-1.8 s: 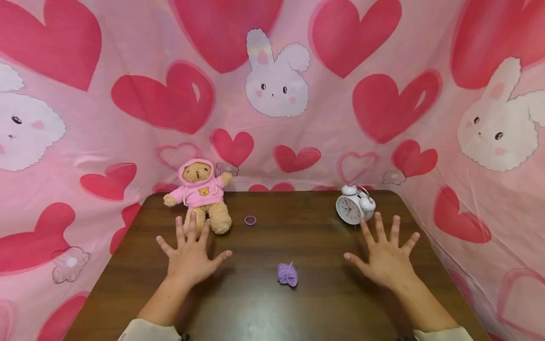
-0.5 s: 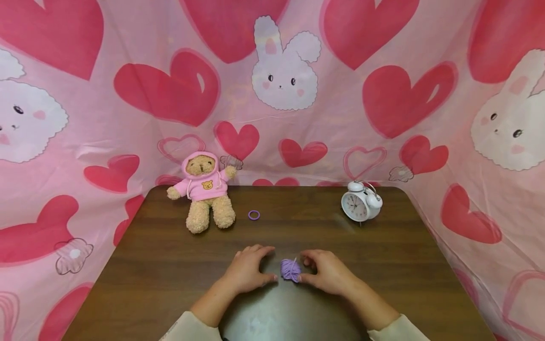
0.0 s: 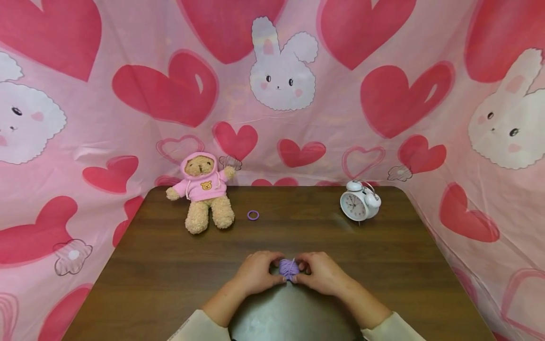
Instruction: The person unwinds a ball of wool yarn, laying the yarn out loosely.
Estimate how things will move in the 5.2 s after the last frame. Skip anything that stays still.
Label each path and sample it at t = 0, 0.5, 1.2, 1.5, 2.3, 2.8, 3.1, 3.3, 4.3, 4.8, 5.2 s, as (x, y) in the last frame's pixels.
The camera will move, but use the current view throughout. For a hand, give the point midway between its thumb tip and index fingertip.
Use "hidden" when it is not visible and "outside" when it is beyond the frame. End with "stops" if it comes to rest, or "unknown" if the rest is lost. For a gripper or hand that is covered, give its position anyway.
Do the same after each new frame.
purple ball of wool yarn: (289, 270) (287, 269) (285, 261) (284, 259) (277, 250) (275, 254) (274, 257) (273, 259) (270, 257) stops
left hand: (285, 271) (284, 268) (282, 262) (282, 261) (271, 251) (269, 254) (270, 257) (270, 257) (269, 256) (269, 257) (267, 260)
right hand: (294, 274) (292, 272) (289, 259) (288, 258) (294, 265) (303, 259) (312, 245) (314, 242) (317, 238) (321, 235) (330, 231)

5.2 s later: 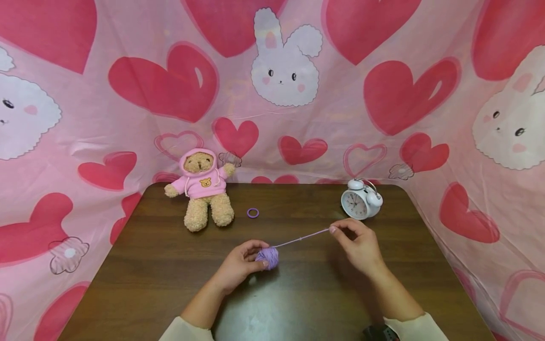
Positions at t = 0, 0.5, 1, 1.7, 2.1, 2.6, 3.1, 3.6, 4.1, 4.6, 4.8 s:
purple ball of wool yarn: (268, 258) (261, 252) (255, 253) (252, 260) (244, 255) (233, 254) (221, 252) (210, 254) (204, 259) (195, 251) (192, 251)
left hand: (267, 259) (260, 253) (254, 254) (249, 260) (242, 254) (230, 254) (218, 251) (207, 254) (201, 259) (190, 251) (186, 251)
right hand: (332, 230) (345, 230) (360, 227) (381, 221) (392, 222) (405, 220) (417, 221) (431, 220) (440, 221) (442, 226) (440, 229)

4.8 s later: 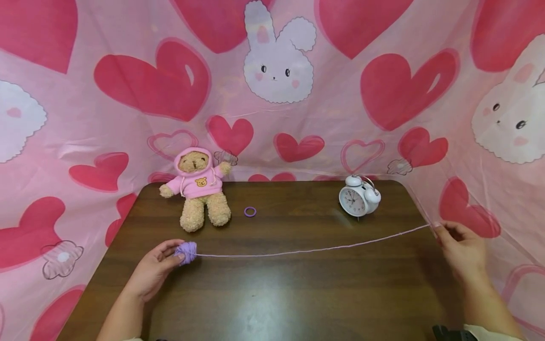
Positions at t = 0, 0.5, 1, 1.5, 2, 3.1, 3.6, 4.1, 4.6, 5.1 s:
purple ball of wool yarn: (186, 253) (180, 253) (178, 253) (184, 254) (189, 253) (195, 250) (203, 248) (213, 245) (225, 243) (234, 244)
left hand: (182, 253) (174, 253) (170, 251) (177, 252) (183, 253) (189, 249) (197, 247) (207, 244) (219, 242) (227, 242)
right hand: (439, 226) (437, 236) (433, 247) (424, 252) (420, 253) (409, 242) (385, 237) (355, 236) (325, 238) (300, 241)

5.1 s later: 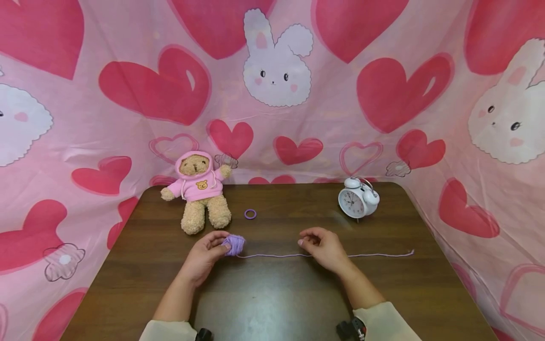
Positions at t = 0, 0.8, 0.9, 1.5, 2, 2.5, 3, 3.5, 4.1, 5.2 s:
purple ball of wool yarn: (234, 245) (244, 246) (245, 246) (248, 247) (246, 250) (239, 247) (232, 245) (226, 246) (219, 246) (208, 247)
left hand: (228, 244) (237, 244) (239, 244) (242, 245) (241, 249) (233, 245) (226, 244) (220, 246) (212, 246) (202, 246)
right hand: (300, 242) (264, 247) (262, 247) (259, 247) (267, 240) (279, 239) (290, 237) (305, 232) (323, 233) (361, 230)

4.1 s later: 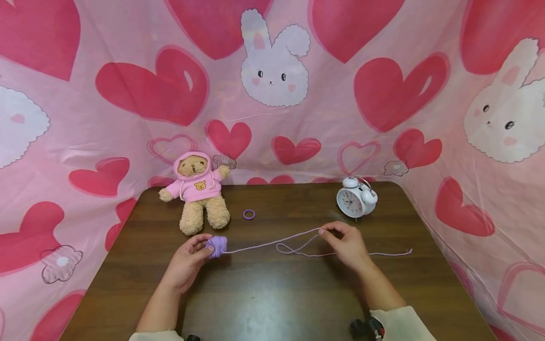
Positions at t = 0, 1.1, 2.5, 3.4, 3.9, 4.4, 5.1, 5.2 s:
purple ball of wool yarn: (217, 246) (207, 247) (195, 247) (184, 251) stops
left hand: (211, 246) (200, 247) (188, 247) (175, 250) (174, 251) (176, 249) stops
right hand: (321, 232) (359, 229) (417, 230) (440, 236) (432, 243) (424, 247) stops

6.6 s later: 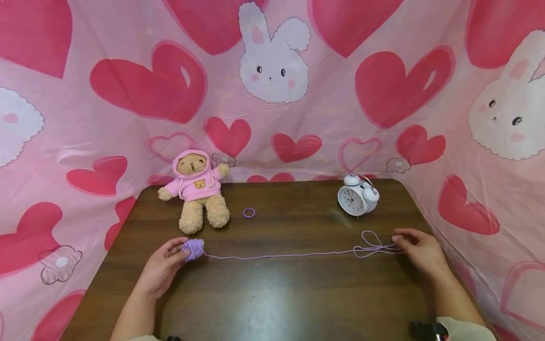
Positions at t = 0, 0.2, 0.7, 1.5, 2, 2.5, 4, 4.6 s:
purple ball of wool yarn: (194, 249) (199, 249) (208, 247) (228, 246) (241, 244) (253, 244) (257, 248) (245, 250)
left hand: (186, 248) (191, 248) (201, 246) (222, 245) (235, 243) (247, 243) (252, 246) (240, 249)
right hand: (398, 236) (389, 235) (367, 233) (331, 236) (311, 239) (289, 248) (278, 248) (288, 242)

